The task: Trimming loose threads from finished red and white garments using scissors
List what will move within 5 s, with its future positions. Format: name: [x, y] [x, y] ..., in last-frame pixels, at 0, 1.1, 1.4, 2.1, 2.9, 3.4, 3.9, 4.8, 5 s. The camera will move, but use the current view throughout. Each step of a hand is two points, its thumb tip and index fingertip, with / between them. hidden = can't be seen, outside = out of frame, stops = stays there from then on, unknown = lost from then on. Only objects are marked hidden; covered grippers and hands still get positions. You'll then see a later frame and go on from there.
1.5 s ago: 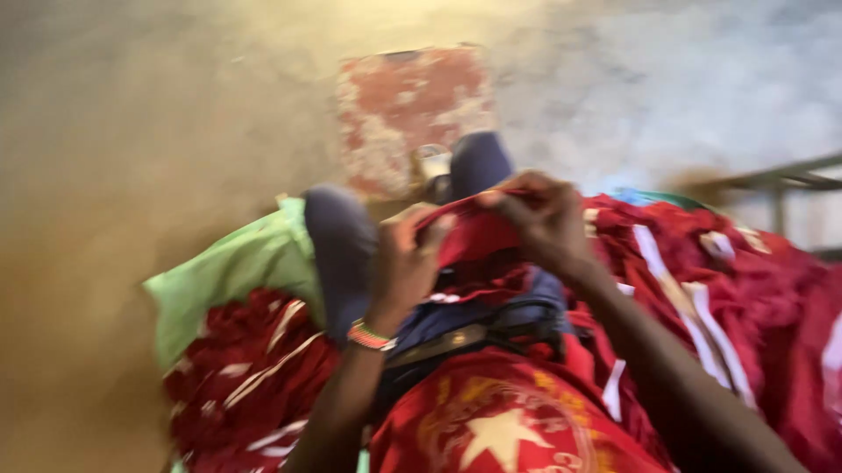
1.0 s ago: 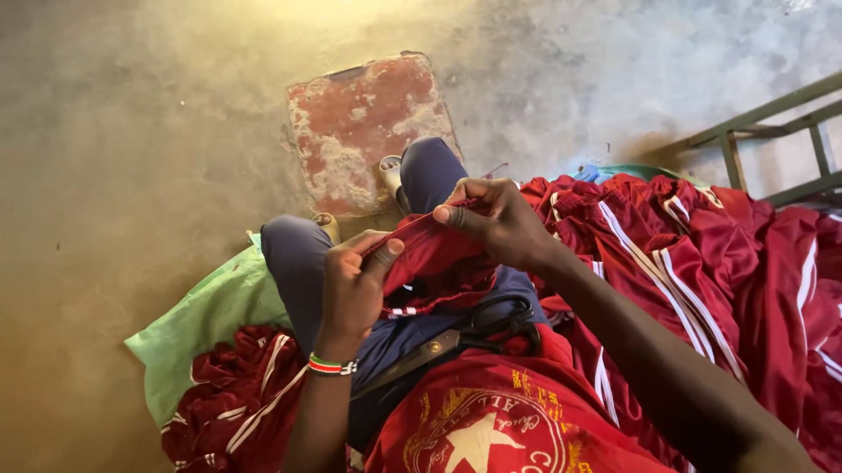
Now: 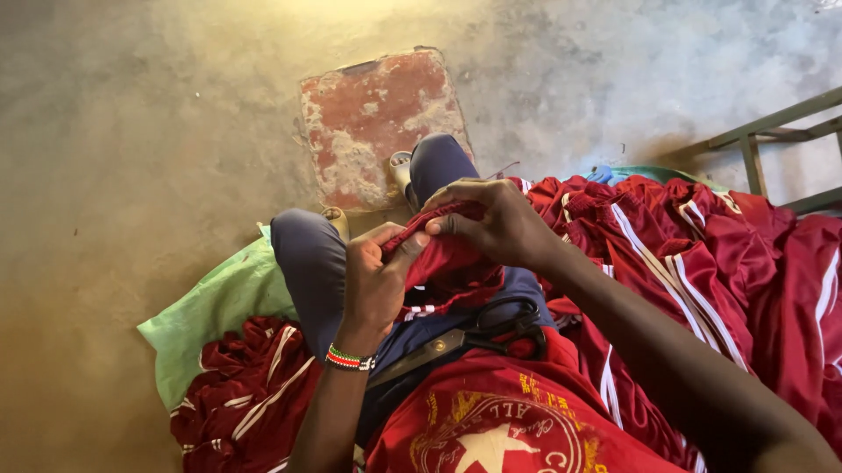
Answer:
red garment with white stripes: [450, 269] [442, 262] [451, 248] [431, 255] [429, 275] [434, 281] [424, 273] [406, 272] [409, 273]
left hand: [436, 233]/[433, 248] [412, 236]/[408, 237] [416, 218]/[416, 220] [397, 241]/[397, 243] [398, 264]/[398, 266] [396, 279]/[397, 273] [381, 265]/[386, 269] [358, 263]/[365, 258] [360, 263]/[368, 258]
right hand: [429, 232]/[425, 216] [448, 224]/[445, 211] [468, 218]/[466, 213] [445, 215]/[450, 214] [427, 243]/[439, 229] [438, 233]/[457, 238] [412, 217]/[430, 212] [414, 218]/[429, 220] [417, 217]/[430, 220]

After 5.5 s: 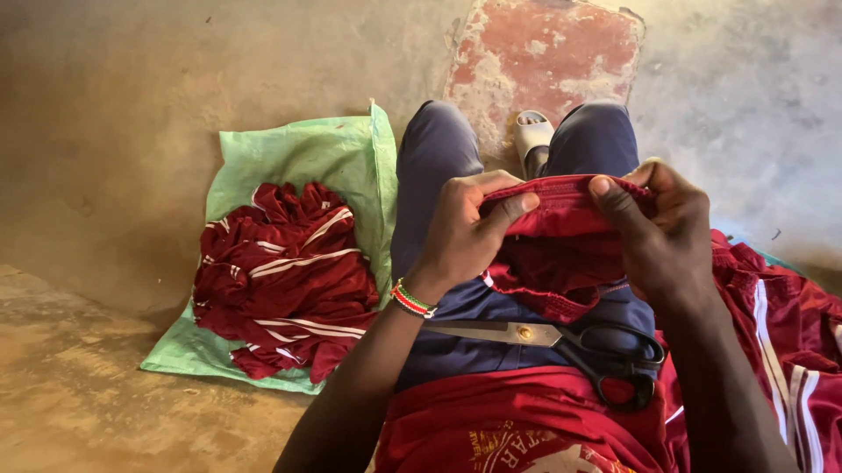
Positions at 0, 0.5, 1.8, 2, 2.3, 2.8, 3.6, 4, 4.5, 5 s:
red garment with white stripes: [555, 242] [541, 242] [554, 244] [550, 246] [549, 244] [550, 246] [565, 251] [581, 253] [594, 263] [629, 266]
left hand: [533, 204]/[533, 209] [523, 198]/[520, 210] [535, 218]/[535, 202] [532, 218]/[532, 200] [533, 216]/[529, 203] [532, 222]/[530, 206] [549, 227]/[547, 208] [566, 233]/[565, 223] [577, 246]/[573, 238] [642, 217]/[626, 218]
right hand: [601, 191]/[617, 202] [564, 203]/[573, 197] [594, 196]/[597, 203] [588, 195]/[595, 202] [585, 194]/[599, 202] [587, 196]/[606, 204] [600, 206]/[619, 215] [614, 209]/[624, 217] [632, 221]/[619, 227] [661, 219]/[655, 210]

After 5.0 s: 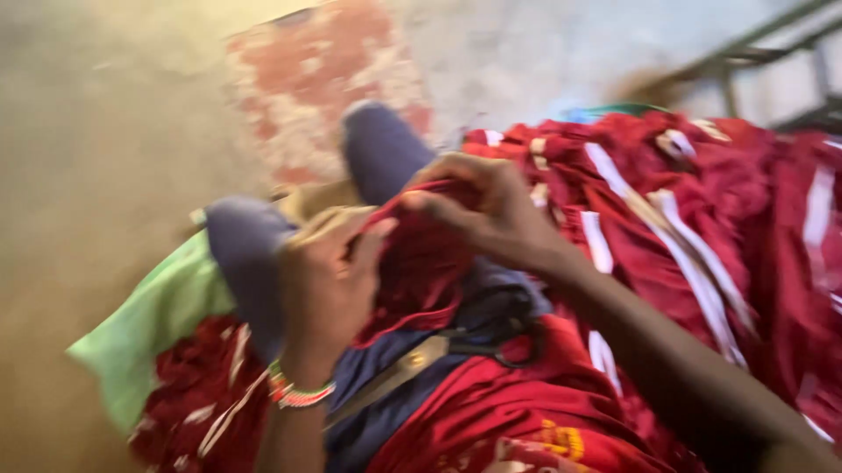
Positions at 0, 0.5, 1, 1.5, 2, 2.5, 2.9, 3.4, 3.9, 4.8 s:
red garment with white stripes: [418, 263] [417, 270] [413, 280] [421, 260] [412, 263] [414, 261] [413, 265] [408, 267] [406, 270] [352, 285]
left hand: [392, 222]/[387, 227] [391, 224]/[388, 228] [371, 239]/[373, 241] [385, 252]/[362, 239] [374, 266]/[356, 229] [369, 259]/[358, 241] [380, 259]/[364, 248] [379, 260]/[361, 244] [378, 268]/[353, 236] [314, 277]/[288, 293]
right hand: [412, 210]/[410, 200] [394, 216]/[402, 207] [395, 235]/[388, 221] [422, 210]/[413, 208] [414, 217]/[412, 217] [413, 218]/[410, 220] [415, 217]/[410, 222] [405, 229]/[402, 229] [408, 239]/[409, 235] [399, 298]/[402, 279]

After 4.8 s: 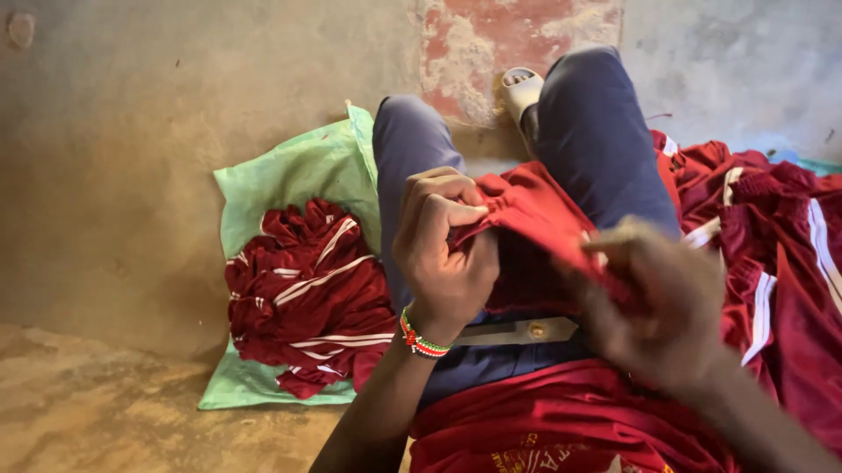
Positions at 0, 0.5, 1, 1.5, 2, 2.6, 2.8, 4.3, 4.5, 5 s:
red garment with white stripes: [533, 236] [501, 236] [524, 245] [547, 253] [548, 249] [550, 244] [550, 245] [540, 249] [539, 244] [553, 236]
left hand: [501, 213]/[481, 218] [472, 222]/[450, 221] [457, 240]/[471, 233] [520, 229]/[517, 230] [525, 228]/[514, 245] [523, 217]/[527, 229] [523, 216]/[520, 238] [505, 223]/[506, 243] [516, 222]/[505, 213] [534, 217]/[520, 191]
right hand: [566, 270]/[583, 253] [524, 301]/[549, 275] [598, 250]/[576, 229] [623, 262]/[611, 258] [599, 237]/[587, 234] [590, 217]/[590, 222] [590, 216]/[598, 233] [584, 226]/[603, 238] [578, 212]/[595, 216] [588, 189]/[548, 191]

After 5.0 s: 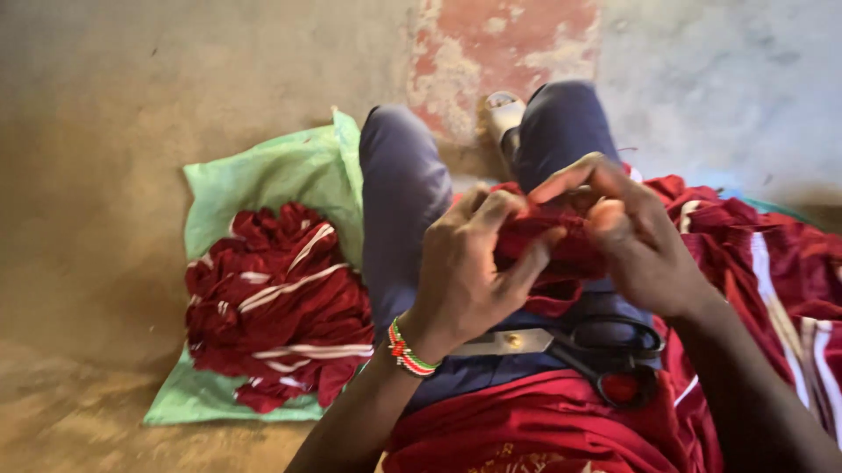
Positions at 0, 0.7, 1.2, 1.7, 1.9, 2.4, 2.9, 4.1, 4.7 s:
red garment with white stripes: [550, 250] [533, 198] [547, 179] [556, 211] [553, 210] [533, 223] [535, 224] [545, 228] [544, 230]
left hand: [535, 230]/[523, 205] [548, 239]/[507, 305] [554, 366]/[512, 410] [557, 190]/[557, 191] [531, 198]/[524, 187] [492, 189]/[500, 196] [494, 194]/[491, 214] [520, 248]/[532, 199] [515, 229]/[510, 194]
right hand: [587, 208]/[544, 209] [552, 120]/[554, 110] [623, 9]/outside [577, 198]/[588, 186] [584, 176]/[601, 168] [570, 174]/[595, 182] [580, 180]/[586, 189] [594, 210]/[584, 205] [580, 221]/[572, 205]

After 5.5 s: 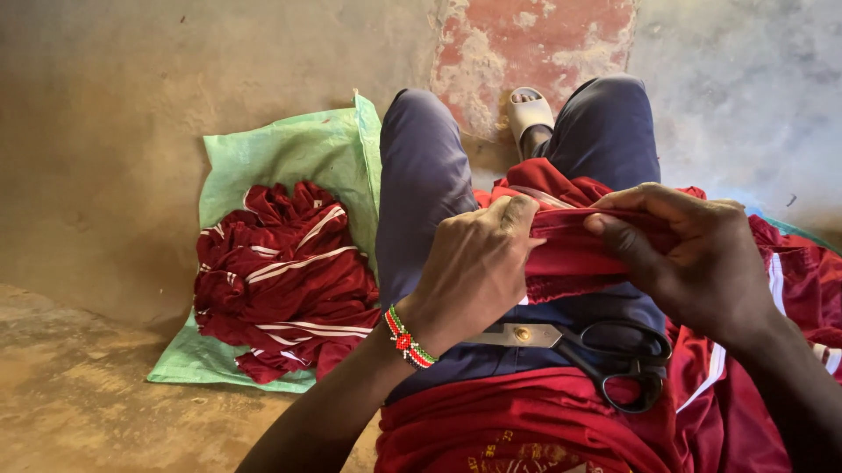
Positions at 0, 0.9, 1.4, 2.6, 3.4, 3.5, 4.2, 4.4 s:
red garment with white stripes: [568, 239] [575, 246] [559, 247] [567, 239] [569, 239] [569, 236] [551, 244] [547, 243]
left hand: [529, 240]/[529, 210] [554, 228]/[545, 264] [529, 212]/[525, 254] [542, 225]/[545, 217] [544, 236]/[533, 239] [545, 241]/[538, 231] [525, 259]/[531, 230] [524, 251]/[523, 236]
right hand: [599, 234]/[595, 221] [615, 214]/[604, 216] [598, 210]/[582, 202] [597, 198]/[608, 212] [602, 196]/[611, 201] [603, 192]/[607, 193] [587, 220]/[603, 220] [580, 223]/[605, 221]

